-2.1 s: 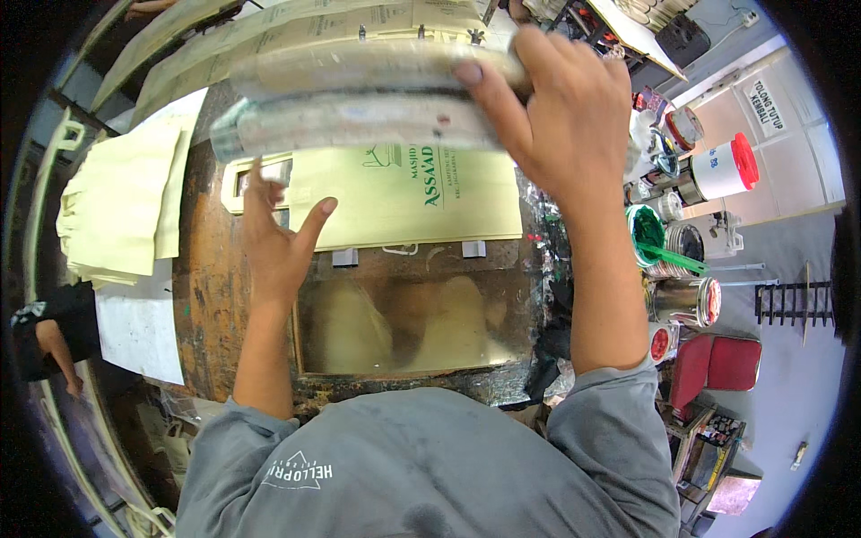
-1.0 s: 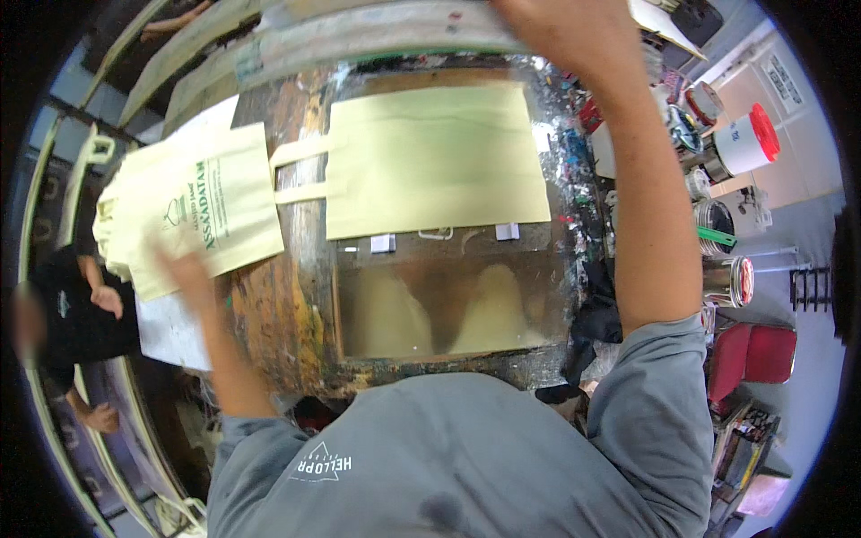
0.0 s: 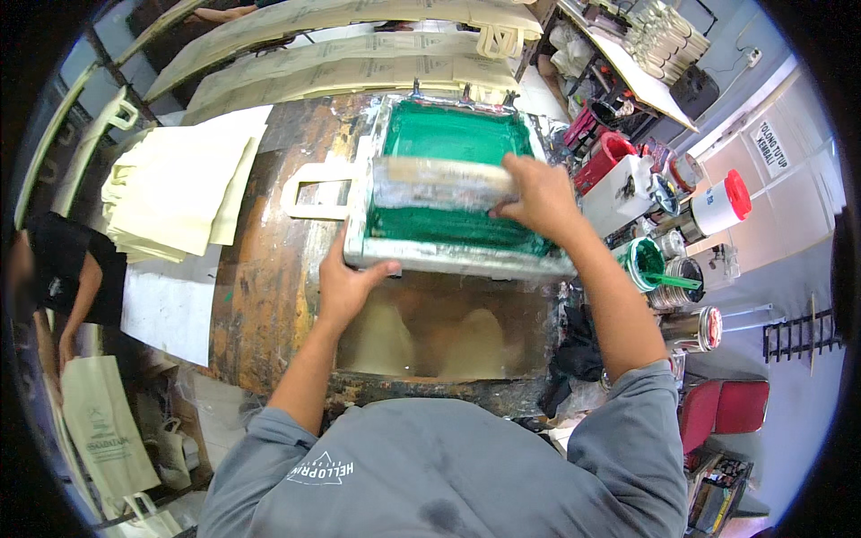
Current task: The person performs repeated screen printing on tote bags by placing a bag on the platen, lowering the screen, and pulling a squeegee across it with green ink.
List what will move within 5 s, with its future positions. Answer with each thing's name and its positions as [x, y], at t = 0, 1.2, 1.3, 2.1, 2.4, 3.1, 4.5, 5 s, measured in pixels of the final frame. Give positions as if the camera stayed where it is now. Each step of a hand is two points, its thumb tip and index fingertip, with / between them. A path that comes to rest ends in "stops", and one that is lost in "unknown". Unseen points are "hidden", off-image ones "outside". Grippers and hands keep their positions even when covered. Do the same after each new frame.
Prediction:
screen printing frame with green ink: [455, 182] [449, 187] [449, 187] [446, 194] [446, 194] [448, 189] [463, 98] [456, 99]
wooden squeegee: [451, 182] [455, 113] [454, 110] [453, 140] [455, 197] [440, 256] [445, 61] [441, 70]
cream tote bag: [343, 188] [343, 188] [343, 188] [343, 188] [343, 188] [343, 188] [275, 181] [267, 171]
left hand: [400, 263]/[367, 219] [388, 284]/[353, 244] [387, 280]/[353, 242] [453, 146]/[416, 132] [449, 204]/[411, 187] [382, 295]/[358, 254] [160, 199]/[155, 198] [484, 315]/[480, 264]
right hand: [500, 212]/[514, 173] [495, 138]/[499, 110] [494, 138]/[498, 111] [485, 159]/[489, 135] [492, 218]/[492, 190] [471, 274]/[494, 255] [496, 47]/[540, 87] [495, 27]/[535, 69]

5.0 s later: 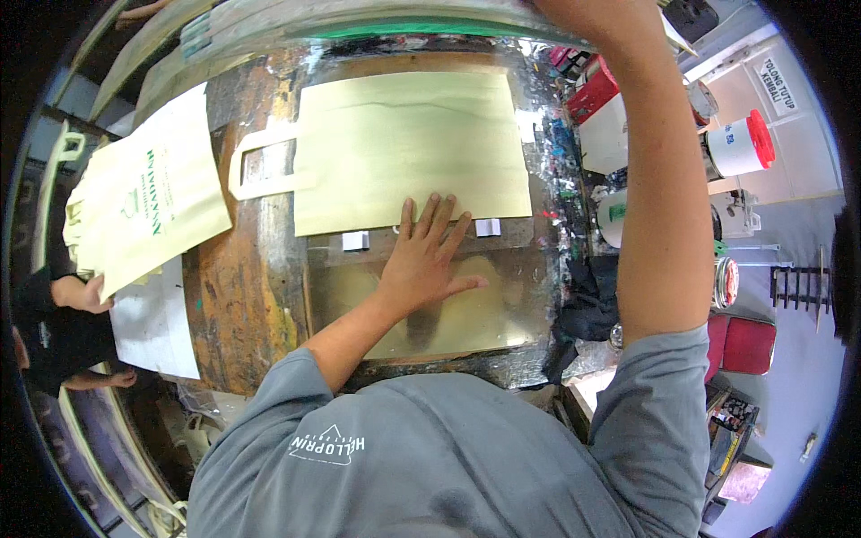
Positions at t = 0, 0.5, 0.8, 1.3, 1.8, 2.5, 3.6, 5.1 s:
screen printing frame with green ink: [397, 19] [381, 43] [419, 126] [429, 130] [431, 138] [427, 152] [423, 135] outside
wooden squeegee: outside outside [413, 141] [424, 211] [413, 58] [419, 55] [407, 218] outside
cream tote bag: [410, 152] [410, 152] [410, 152] [410, 152] [410, 152] [410, 152] [410, 152] [119, 265]
left hand: [475, 275]/[464, 216] [360, 167]/[311, 123] [373, 247]/[315, 195] [379, 270]/[316, 217] [374, 270]/[310, 219] [412, 58]/[371, 50] [356, 265]/[319, 224] [63, 317]/[61, 319]
right hand: outside outside [482, 168]/[498, 130] [490, 222]/[494, 200] [467, 76]/[469, 49] [456, 71]/[462, 45] [465, 232]/[470, 203] outside

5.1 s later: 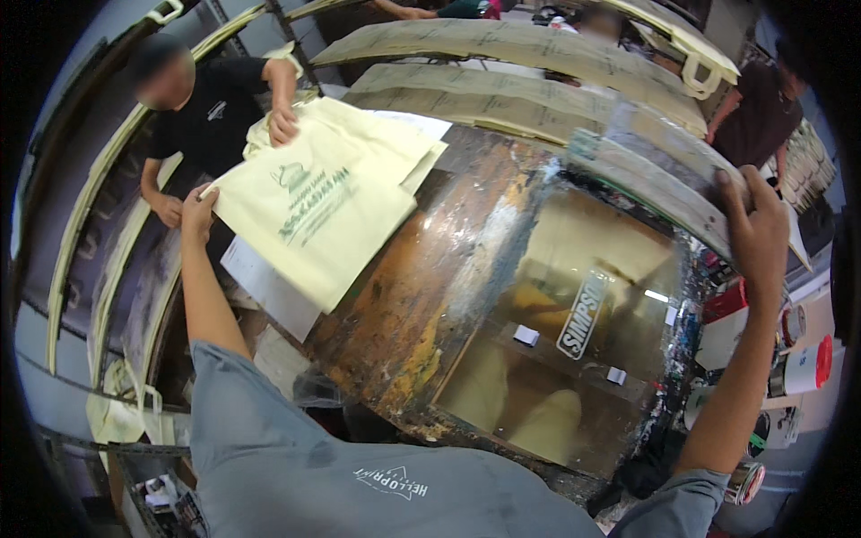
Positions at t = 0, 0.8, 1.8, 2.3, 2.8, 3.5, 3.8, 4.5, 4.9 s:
screen printing frame with green ink: [659, 182] [662, 185] [678, 209] [675, 208] [642, 209] [610, 280] [606, 284] [606, 283] [609, 290]
wooden squeegee: [673, 145] [671, 144] hidden hidden hidden [614, 279] [581, 329] [619, 202] [627, 194]
cream tote bag: [312, 204] [220, 221] [220, 221] [220, 221] hidden hidden hidden hidden hidden
bunch of cream tote bags: hidden [353, 163] [590, 280] [589, 286] [581, 290] [539, 254] stops
left hand: [215, 187]/[208, 186] [392, 184]/[382, 180] [666, 317]/[654, 311] [590, 251]/[598, 204] [582, 255]/[595, 212] [538, 339]/[523, 286] [520, 355]/[502, 294] [522, 349]/[502, 283] [628, 197]/[603, 163]
right hand: [725, 174]/[737, 183] [722, 174]/[738, 176] [722, 163]/[733, 192] [723, 153]/[734, 192] [705, 157]/[722, 170] [643, 326]/[668, 294] [613, 369]/[631, 345] [653, 236]/[659, 204] [639, 221]/[650, 198]

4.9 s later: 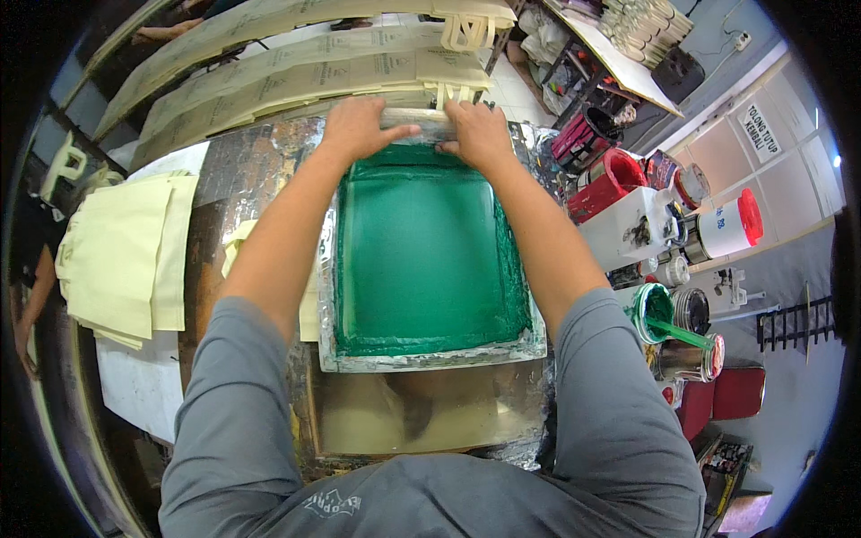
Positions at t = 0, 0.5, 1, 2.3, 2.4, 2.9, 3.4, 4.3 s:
screen printing frame with green ink: [428, 249] [428, 249] [428, 249] [416, 181] [410, 171] [417, 133] [448, 128] [433, 246]
wooden squeegee: [420, 124] [428, 163] [419, 250] [410, 101] [409, 95] [420, 64] [419, 155] [419, 255]
cream tote bag: hidden hidden hidden [409, 253] [409, 251] [365, 237] [156, 264] [156, 264]
left hand: [418, 128]/[378, 101] [427, 168]/[379, 155] [425, 263]/[369, 241] [331, 309]/[301, 303] [326, 304]/[305, 302] [225, 200]/[218, 192] [222, 266]/[170, 233] [367, 347]/[326, 301]
right hand: [446, 146]/[451, 116] [457, 182]/[464, 151] [463, 269]/[468, 239] [511, 119]/[569, 129] [508, 112]/[564, 126] [511, 82]/[560, 97] [485, 37]/[555, 102] [485, 277]/[497, 239]

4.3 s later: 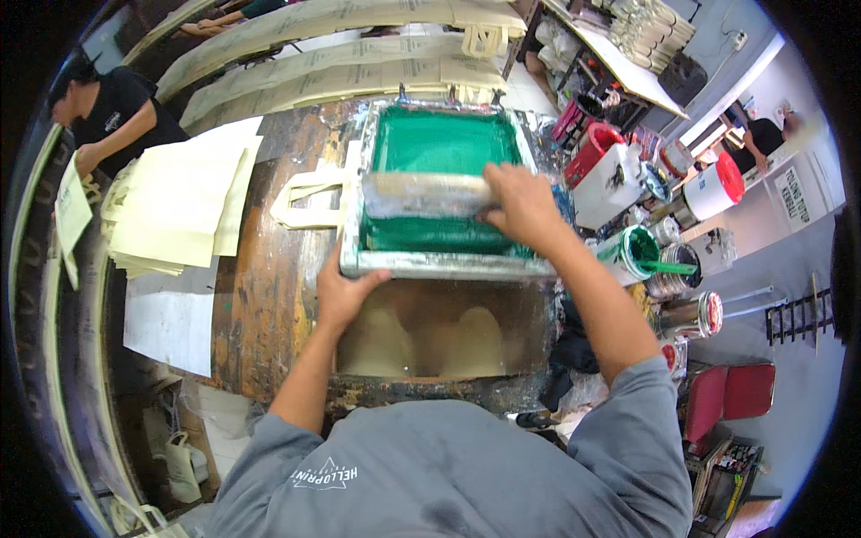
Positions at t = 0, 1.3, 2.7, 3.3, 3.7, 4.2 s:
screen printing frame with green ink: [444, 186] [443, 201] [442, 193] [436, 114] [457, 104] [454, 95]
wooden squeegee: [433, 195] [435, 119] [427, 263] [426, 74] [435, 62] hidden
cream tote bag: [336, 196] [336, 196] [336, 196] [434, 206] [409, 185] [227, 179]
left hand: [388, 271]/[357, 236] [430, 129]/[408, 93] [365, 299]/[345, 274] [346, 242]/[329, 244] [297, 154]/[287, 157] [222, 192]/[195, 171]
right hand: [486, 215]/[493, 181] [465, 135]/[462, 107] [459, 284]/[482, 258] [471, 67]/[532, 97] [473, 57]/[524, 86] [465, 46]/[518, 74]

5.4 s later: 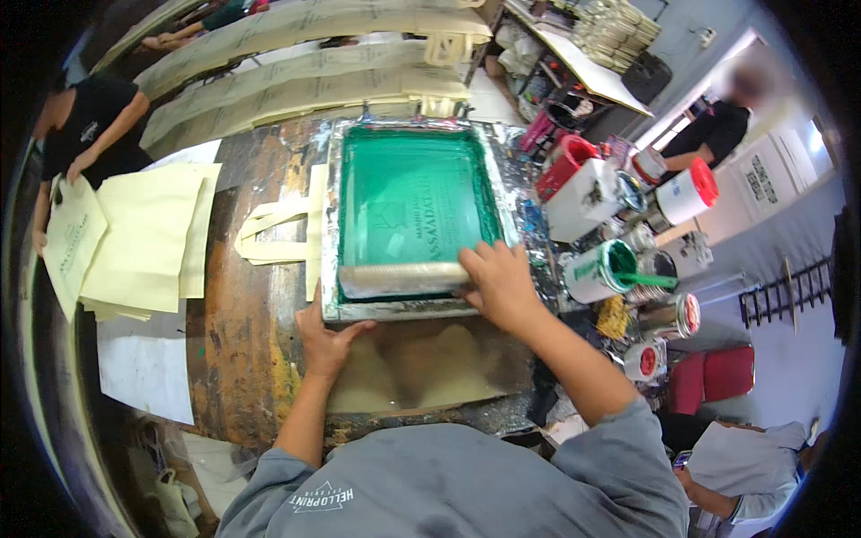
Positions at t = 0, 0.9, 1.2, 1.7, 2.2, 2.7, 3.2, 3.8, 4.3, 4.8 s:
screen printing frame with green ink: [417, 215] [415, 218] [415, 218] [415, 218] [417, 218] [394, 118] [431, 100] [423, 104] [409, 197] [396, 214]
wooden squeegee: [410, 278] [402, 125] [405, 140] [414, 275] [406, 301] [385, 80] [407, 50] [407, 157] [408, 223] [425, 272]
cream tote bag: [312, 231] [312, 231] [312, 231] [312, 231] [312, 231] [405, 225] [319, 193] [65, 220] stops
left hand: [371, 325]/[320, 280] [395, 139]/[368, 101] [403, 141]/[369, 133] [402, 276]/[364, 265] [347, 329]/[314, 297] [320, 283]/[296, 280] [189, 191]/[187, 201] [461, 327]/[444, 277] [368, 285]/[316, 239] [384, 333]/[326, 280]
right hand: [465, 290]/[469, 262] [434, 139]/[433, 113] [436, 156]/[442, 131] [454, 277]/[451, 247] [436, 313]/[462, 279] [452, 52]/[500, 75] [451, 27]/[499, 55] [464, 9]/[495, 49] [464, 240]/[480, 203] [483, 282]/[475, 256]

